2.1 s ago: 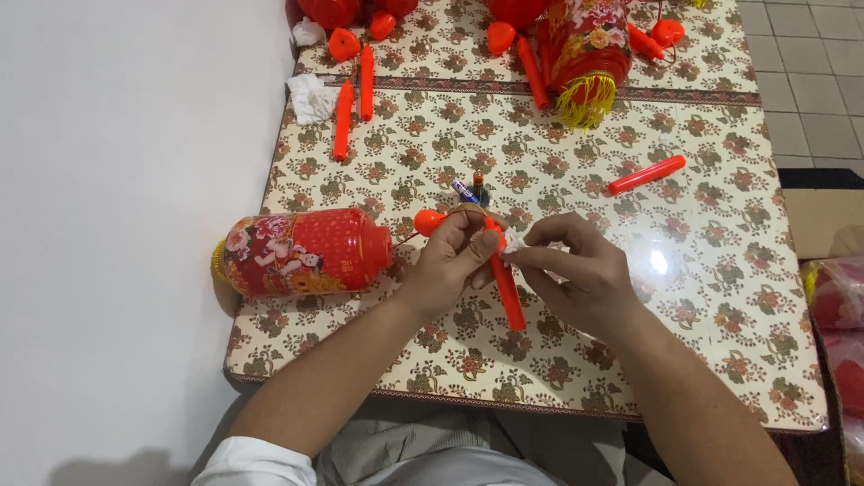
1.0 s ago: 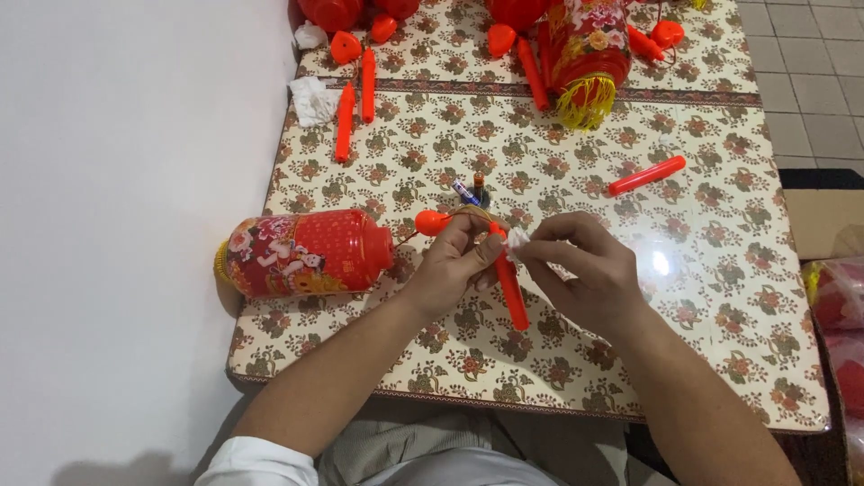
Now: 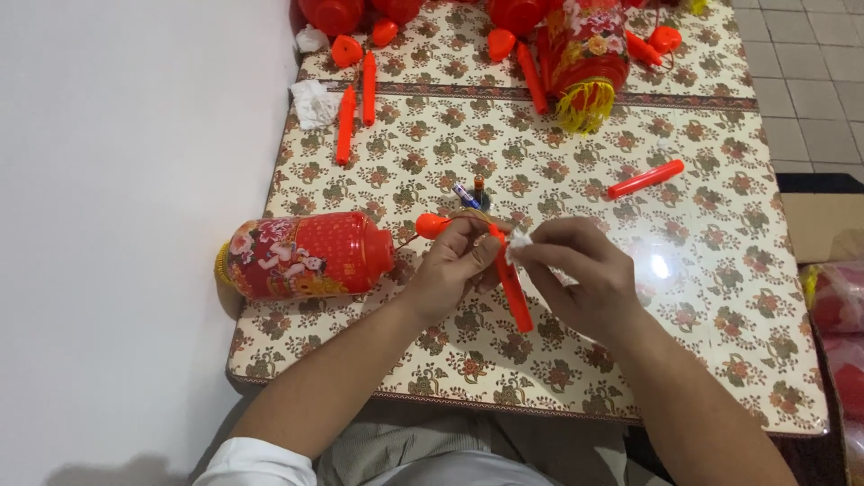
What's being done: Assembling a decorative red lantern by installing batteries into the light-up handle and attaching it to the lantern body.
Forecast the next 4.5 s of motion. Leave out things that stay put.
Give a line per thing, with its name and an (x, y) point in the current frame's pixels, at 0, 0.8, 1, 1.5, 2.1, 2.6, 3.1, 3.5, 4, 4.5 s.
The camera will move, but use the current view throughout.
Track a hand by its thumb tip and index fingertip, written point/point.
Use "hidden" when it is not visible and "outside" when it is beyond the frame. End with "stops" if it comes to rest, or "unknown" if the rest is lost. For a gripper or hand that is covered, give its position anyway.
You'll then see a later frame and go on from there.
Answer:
red tube lantern handle with wire: (510, 281) (496, 264) (499, 264) (496, 262) (491, 265) (500, 265) (499, 265) (497, 262) (501, 261) (509, 250)
small crumpled white tissue: (517, 246) (504, 292) (500, 275) (496, 283) (496, 287) (498, 279) (497, 285) (499, 290) (521, 261) (540, 261)
left hand: (494, 238)/(503, 234) (475, 222)/(490, 219) (484, 230)/(496, 225) (479, 227)/(492, 222) (468, 216)/(495, 212) (488, 232)/(501, 223) (483, 228)/(497, 214) (484, 231)/(489, 221) (482, 226)/(478, 220) (472, 221)/(489, 205)
right hand: (527, 251)/(518, 253) (512, 293)/(508, 301) (507, 282)/(501, 286) (500, 290)/(502, 295) (501, 294)/(499, 297) (504, 286)/(502, 287) (505, 290)/(504, 297) (505, 296)/(502, 298) (509, 289)/(514, 249) (515, 267)/(517, 248)

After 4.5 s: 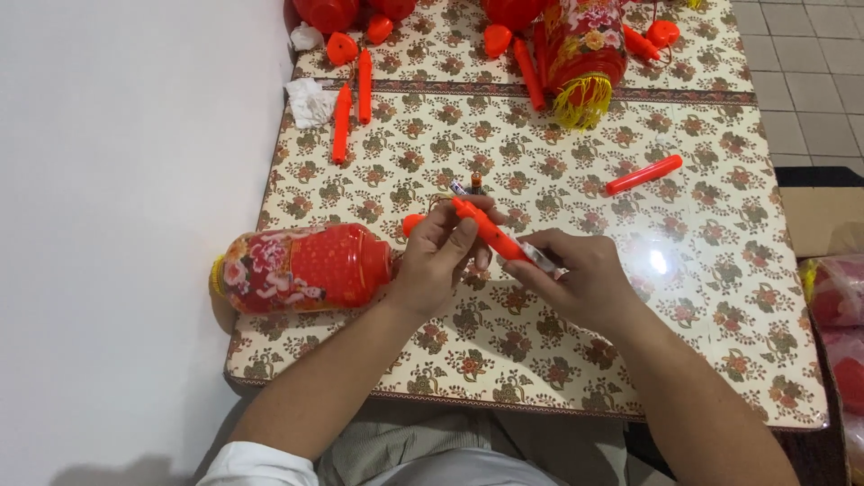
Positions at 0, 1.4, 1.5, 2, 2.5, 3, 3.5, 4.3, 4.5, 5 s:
red tube lantern handle with wire: (508, 247) (535, 200) (530, 208) (526, 209) (526, 206) (527, 209) (525, 210) (523, 215) (523, 218) (519, 221)
red heart-shaped plastic cap: (413, 225) (442, 248) (442, 248) (442, 248) (442, 248) (442, 248) (442, 248) (442, 248) hidden hidden
small crumpled white tissue: (539, 258) (607, 203) (606, 213) (624, 195) (612, 198) (615, 209) (604, 204) (593, 212) (592, 215) (586, 217)
left hand: (470, 219)/(487, 202) (492, 263)/(492, 268) (491, 248)/(486, 209) (481, 228)/(480, 198) (479, 225)/(477, 195) (482, 226)/(483, 197) (479, 225)/(483, 198) (477, 227)/(480, 204) stops
right hand: (514, 265)/(516, 245) (583, 210)/(587, 186) (575, 221)/(582, 199) (622, 195)/(612, 186) (609, 200)/(593, 184) (608, 195)/(594, 190) (611, 205)/(599, 184) (592, 211)/(597, 215) (592, 214)/(594, 218) (588, 223)/(596, 213)

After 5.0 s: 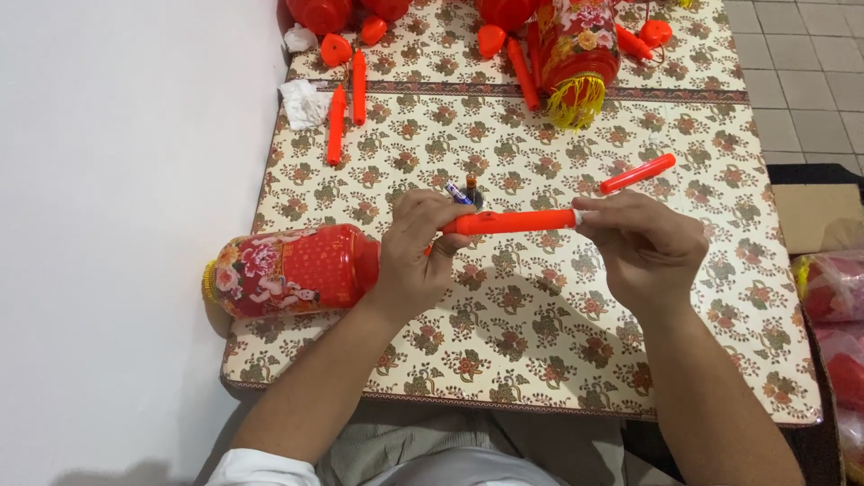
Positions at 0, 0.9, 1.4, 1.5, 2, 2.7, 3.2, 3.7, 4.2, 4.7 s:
red tube lantern handle with wire: (512, 221) (522, 210) (526, 216) (522, 222) (501, 231) (504, 236) (505, 239) (502, 247) stops
small crumpled white tissue: (578, 216) (591, 216) (598, 221) (587, 226) (529, 234) (552, 217) (538, 231) (530, 240) (534, 239) (539, 231)
left hand: (469, 234)/(471, 211) (484, 240)/(477, 211) (491, 245)/(485, 220) (490, 258)/(484, 231) (491, 259)/(507, 215) (496, 265)/(509, 221) (498, 266)/(513, 218) (503, 273)/(520, 214) (496, 273)/(514, 220) (492, 270)/(513, 218)
right hand: (580, 223)/(587, 213) (573, 201)/(586, 194) (574, 206)/(594, 199) (562, 214)/(575, 211) (533, 239)/(521, 239) (556, 219)/(546, 215) (538, 228)/(535, 225) (526, 240)/(529, 237) (534, 237)/(531, 237) (541, 229)/(535, 230)

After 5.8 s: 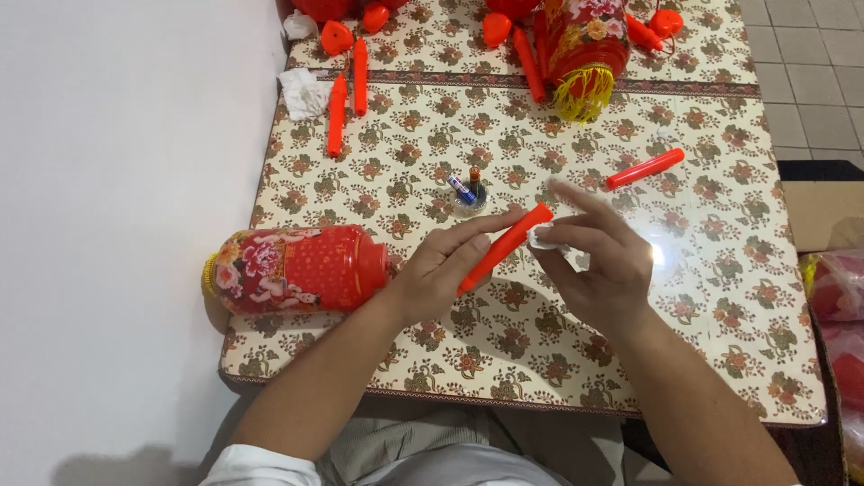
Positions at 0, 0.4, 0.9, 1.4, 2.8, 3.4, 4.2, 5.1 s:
red tube lantern handle with wire: (504, 247) (529, 216) (535, 216) (533, 216) (529, 226) (510, 238) stops
small crumpled white tissue: (543, 238) (581, 207) (530, 239) (532, 231) (502, 257) (516, 248) (505, 251) (539, 223)
left hand: (486, 236)/(530, 209) (483, 240)/(515, 213) (479, 241)/(513, 216) (484, 243)/(516, 217) (484, 248)/(512, 224) (477, 246)/(521, 209) (454, 227)/(515, 217) (484, 241)/(527, 220)
right hand: (539, 237)/(539, 235) (570, 211)/(580, 208) (526, 238)/(523, 239) (532, 232)/(529, 229) (507, 256)/(495, 250) (518, 247)/(516, 247) (518, 254)/(502, 250) (536, 226)/(533, 222)

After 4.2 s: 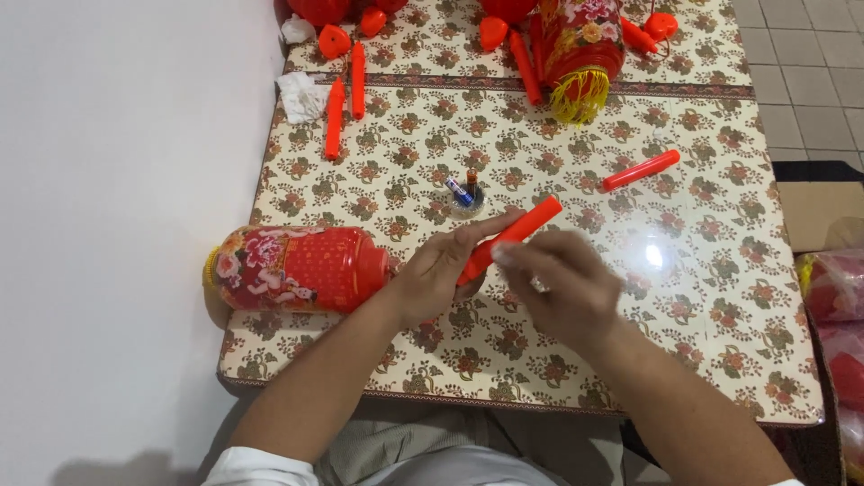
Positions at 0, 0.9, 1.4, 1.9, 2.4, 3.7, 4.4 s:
red floral lantern with yellow tassel: (298, 269) (298, 269) (298, 269) (298, 269) (292, 263) (317, 295) (350, 280)
red tube lantern handle with wire: (506, 239) (511, 236) (503, 243) (533, 218) (555, 213) (576, 285) (600, 272)
red heart-shaped plastic cap: hidden hidden hidden (445, 280) (435, 258) (469, 300) (493, 289)
small crumpled white tissue: (502, 252) (536, 224) (557, 211) (620, 211) (656, 215) (636, 279) (510, 303)
left hand: (451, 229)/(512, 219) (482, 243)/(524, 222) (473, 231)/(521, 212) (430, 219)/(474, 188) (539, 301)/(531, 318) (471, 311)/(467, 273) (497, 317)/(482, 268)
right hand: (515, 255)/(499, 252) (533, 228)/(530, 224) (557, 212)/(557, 206) (584, 199)/(578, 191) (633, 200)/(624, 187) (612, 278)/(595, 274) (515, 305)/(508, 276)

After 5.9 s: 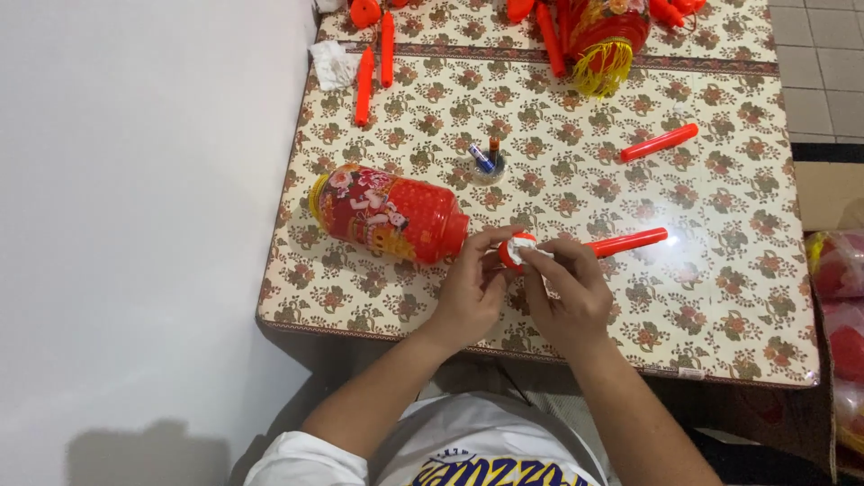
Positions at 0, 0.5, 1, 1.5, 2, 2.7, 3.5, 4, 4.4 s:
red floral lantern with yellow tassel: (389, 215) (385, 192) (385, 182) stops
red heart-shaped plastic cap: (517, 251) (518, 203) (509, 207) (511, 200) (511, 202) (511, 207) (516, 199) (507, 210) (514, 206)
small crumpled white tissue: (520, 248) (518, 210) (507, 206) (518, 202) (521, 206) (522, 199) (540, 203) (526, 205) (510, 206)
left hand: (507, 271)/(509, 234) (510, 236)/(512, 189) (507, 236)/(509, 188) (502, 228)/(498, 177) (511, 228)/(504, 184) (510, 232)/(506, 189) (511, 225)/(499, 233) (491, 207)/(506, 193) (500, 212)/(514, 189)
right hand: (531, 257)/(520, 251) (527, 213)/(517, 206) (519, 210)/(509, 208) (531, 206)/(521, 204) (531, 210)/(524, 210) (535, 204)/(524, 198) (539, 200)/(526, 187) (528, 200)/(514, 186) (523, 209)/(504, 197)

